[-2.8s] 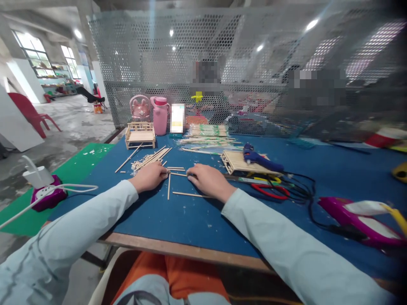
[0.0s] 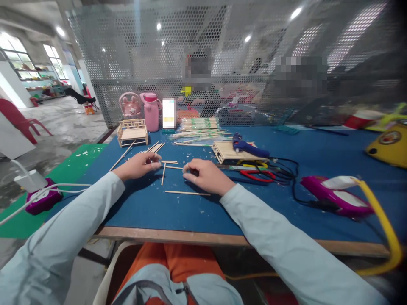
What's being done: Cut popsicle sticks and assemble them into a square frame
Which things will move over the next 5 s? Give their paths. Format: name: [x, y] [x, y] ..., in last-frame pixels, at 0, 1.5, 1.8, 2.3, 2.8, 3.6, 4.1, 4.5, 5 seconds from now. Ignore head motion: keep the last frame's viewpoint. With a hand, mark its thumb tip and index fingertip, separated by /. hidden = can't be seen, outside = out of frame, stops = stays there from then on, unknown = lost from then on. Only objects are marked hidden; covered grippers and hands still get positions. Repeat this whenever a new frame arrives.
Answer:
left hand: [160, 166]/[161, 164] [154, 150]/[158, 148] [160, 144]/[159, 146] [155, 158]/[160, 156] [161, 167]/[165, 166] [163, 178]/[165, 167] [158, 179]/[161, 168] [161, 189]/[155, 180] [159, 185]/[154, 180]
right hand: [184, 177]/[184, 177] [186, 169]/[184, 170] [185, 169]/[184, 170] [187, 168]/[184, 169] [186, 168]/[184, 169] [185, 168]/[181, 169] [189, 191]/[190, 187] [187, 194]/[184, 198] [187, 193]/[184, 197]

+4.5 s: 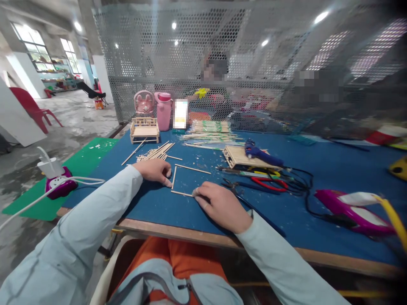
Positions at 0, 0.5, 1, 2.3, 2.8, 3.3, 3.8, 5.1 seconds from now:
short wooden stick: [174, 178] [173, 177] [174, 179] [173, 180] [172, 180] [174, 159] hidden [191, 146]
blue-handled cutting pliers: [238, 192] [238, 192] [238, 192] [238, 192] [238, 190] [246, 132] [241, 112] [214, 147]
left hand: [171, 188]/[165, 179] [170, 183]/[164, 179] [175, 192]/[174, 183] [174, 194]/[176, 178] [170, 178]/[179, 178] [173, 159]/[171, 163] [202, 147]/[198, 153] [195, 148]/[189, 158]
right hand: [197, 195]/[193, 199] [197, 195]/[193, 198] [197, 195]/[193, 199] [220, 192]/[217, 192] [254, 209]/[258, 214] [253, 146]/[256, 155] [219, 151]/[213, 147] [221, 169]/[204, 151]

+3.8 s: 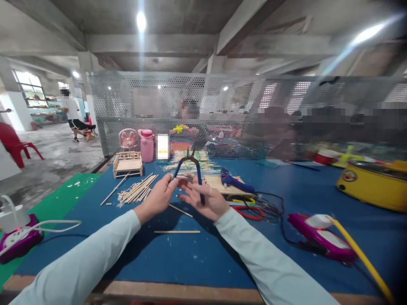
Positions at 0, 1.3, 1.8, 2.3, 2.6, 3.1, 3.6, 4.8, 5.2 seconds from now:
short wooden stick: hidden [168, 181] [168, 183] [143, 173] [141, 172] [154, 215] [155, 215] [154, 220] [158, 214]
medium wooden stick: [181, 210] [181, 210] [181, 210] [181, 210] [181, 210] [181, 210] [168, 204] [170, 206] [174, 207]
blue-handled cutting pliers: [190, 163] [183, 185] [182, 188] [174, 181] [163, 180] [208, 206] hidden [216, 210] [216, 210]
left hand: [178, 180]/[176, 187] [171, 183]/[168, 193] [173, 184]/[170, 195] [144, 172]/[148, 175] [142, 176]/[148, 174] [150, 217]/[164, 220] [161, 194]/[162, 192] [151, 246]/[166, 208] [161, 235]/[169, 202]
right hand: [191, 185]/[187, 181] [199, 201]/[182, 184] [195, 200]/[185, 184] [189, 188]/[182, 177] [176, 187]/[172, 171] [215, 219]/[224, 207] [174, 208]/[178, 210] [180, 231]/[179, 224] [178, 210]/[175, 209]

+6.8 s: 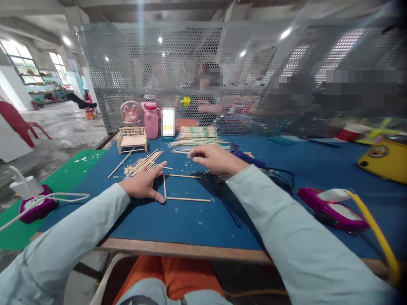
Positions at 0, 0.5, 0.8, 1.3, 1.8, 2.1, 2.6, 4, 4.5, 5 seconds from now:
medium wooden stick: [188, 199] [188, 199] [188, 199] [188, 199] [188, 199] [175, 199] [189, 204] [189, 204] [189, 201] [188, 201]
right hand: [193, 163]/[187, 163] [181, 175]/[178, 177] [181, 175]/[178, 177] [180, 175]/[176, 177] [182, 177]/[176, 172] [180, 202]/[180, 204] [219, 158]/[219, 161] [194, 182]/[187, 168] [206, 196]/[202, 170] [237, 208]/[233, 199]

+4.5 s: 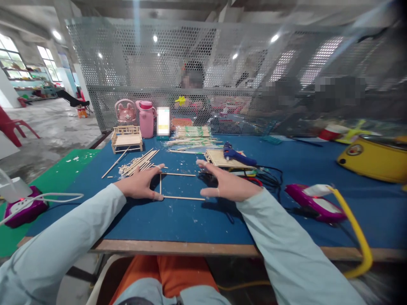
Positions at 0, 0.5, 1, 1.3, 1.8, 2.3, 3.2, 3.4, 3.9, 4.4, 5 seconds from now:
medium wooden stick: [179, 175] [179, 175] [179, 175] [179, 175] [179, 175] [179, 175] [179, 175] [179, 175] [192, 174] [179, 173] [193, 173]
long wooden stick: [115, 163] [115, 163] [120, 156] [122, 152] [122, 150] [187, 203] [219, 211] [221, 209] [212, 208] [209, 208] [213, 210]
left hand: [164, 199]/[164, 166] [163, 199]/[165, 167] [134, 147]/[134, 142] [119, 162]/[117, 162] [112, 157]/[113, 156] [190, 198]/[195, 202] [179, 155]/[178, 159] [180, 155]/[177, 161] [187, 171]/[193, 174] [183, 167]/[191, 169] [192, 174]/[193, 174]
right hand: [200, 193]/[197, 167] [230, 203]/[226, 195] [229, 194]/[236, 188] [238, 194]/[240, 192] [241, 195]/[244, 189] [232, 206]/[224, 194] [215, 208]/[207, 205] [214, 204]/[209, 206] [201, 214]/[205, 207] [205, 221]/[205, 203] [209, 223]/[207, 211]

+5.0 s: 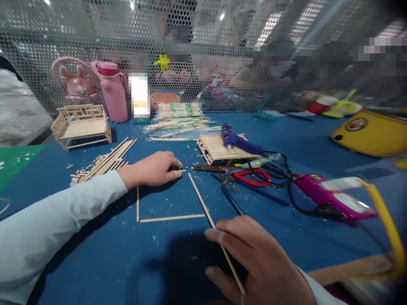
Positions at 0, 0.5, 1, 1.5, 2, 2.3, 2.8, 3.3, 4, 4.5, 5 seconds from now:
medium wooden stick: [181, 171] [181, 171] [180, 170] [172, 171] [164, 171] stops
long wooden stick: [213, 226] [210, 222] [210, 221] [221, 229] [205, 192] [176, 151] [193, 180] [143, 136] [158, 145] [146, 162] [190, 212]
blue-handled cutting pliers: [225, 176] [225, 176] [225, 176] [225, 176] [225, 176] [227, 176] [183, 106] [215, 120] [176, 162] [169, 152] [141, 150]
left hand: [181, 172]/[182, 170] [180, 172]/[183, 172] [179, 166]/[182, 163] [208, 205]/[207, 201] [190, 189]/[181, 194] [168, 160]/[161, 175] [176, 185]/[173, 201] [145, 153]/[152, 167] [153, 157]/[148, 178] [152, 153]/[151, 167] [185, 223]/[183, 224]
right hand: [210, 258]/[205, 236] [211, 254]/[203, 229] [211, 254]/[202, 230] [226, 239]/[207, 227] [232, 229]/[235, 202] [236, 200]/[242, 208] [216, 149]/[223, 151] [207, 173]/[187, 140] [193, 187]/[166, 163] [190, 173]/[176, 153] [157, 155]/[149, 141]

